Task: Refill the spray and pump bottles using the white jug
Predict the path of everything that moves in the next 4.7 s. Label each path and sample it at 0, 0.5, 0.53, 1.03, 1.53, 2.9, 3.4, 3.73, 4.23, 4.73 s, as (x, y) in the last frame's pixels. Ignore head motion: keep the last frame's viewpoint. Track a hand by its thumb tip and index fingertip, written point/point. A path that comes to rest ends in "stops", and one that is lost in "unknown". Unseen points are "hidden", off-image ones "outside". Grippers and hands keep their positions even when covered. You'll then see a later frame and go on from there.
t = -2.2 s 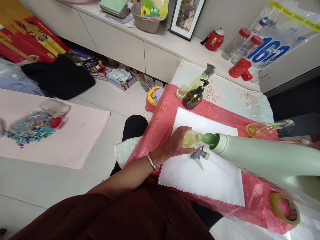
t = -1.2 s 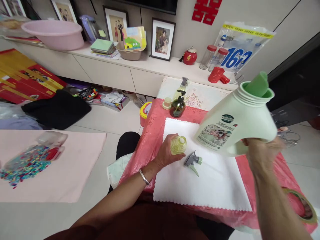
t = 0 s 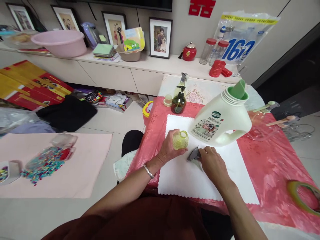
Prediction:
gray and green trigger spray head: (194, 155) (269, 132) (265, 130) (211, 128) (191, 134) (184, 133) (182, 132) (184, 130) (184, 129) (187, 129)
left hand: (188, 150)/(178, 130) (189, 152)/(178, 130) (189, 152)/(178, 130) (189, 152)/(179, 130) (190, 150)/(184, 135) (191, 148)/(188, 138) (190, 148)/(187, 135) (190, 148)/(187, 138) stops
right hand: (202, 157)/(200, 155) (256, 133)/(262, 116) (251, 131)/(262, 115) (197, 128)/(200, 117) (183, 137)/(183, 128) (183, 139)/(185, 131) (182, 138)/(183, 131) (183, 138)/(183, 129) stops

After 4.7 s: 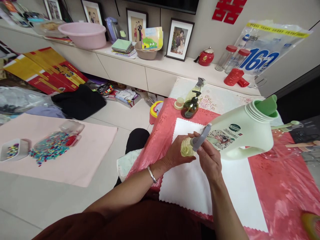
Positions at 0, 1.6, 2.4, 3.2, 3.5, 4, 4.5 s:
clear yellowish bottle body: (187, 148) (186, 148) (186, 148) (185, 149) (194, 152) (226, 176) (228, 177)
gray and green trigger spray head: (201, 138) (201, 139) (201, 138) (198, 140) (219, 149) (257, 180) (257, 182)
left hand: (198, 157)/(197, 147) (199, 156)/(193, 148) (200, 156)/(196, 146) (197, 156)/(196, 142) (195, 164)/(188, 134) (195, 166)/(196, 147) (192, 160)/(195, 148)
right hand: (196, 147)/(195, 135) (192, 145)/(197, 140) (194, 145)/(192, 137) (191, 147)/(190, 140) (205, 152)/(204, 143) (239, 178)/(234, 171) (301, 221)/(286, 206)

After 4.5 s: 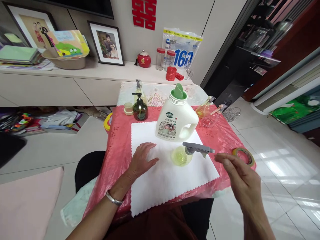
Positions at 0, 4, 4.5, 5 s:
pale yellow spray bottle with gray trigger: (139, 91) (135, 90) (136, 82) (105, 101)
left hand: (156, 157)/(155, 146) (147, 82)/(142, 79) (132, 69)/(138, 65) (85, 78)/(98, 58)

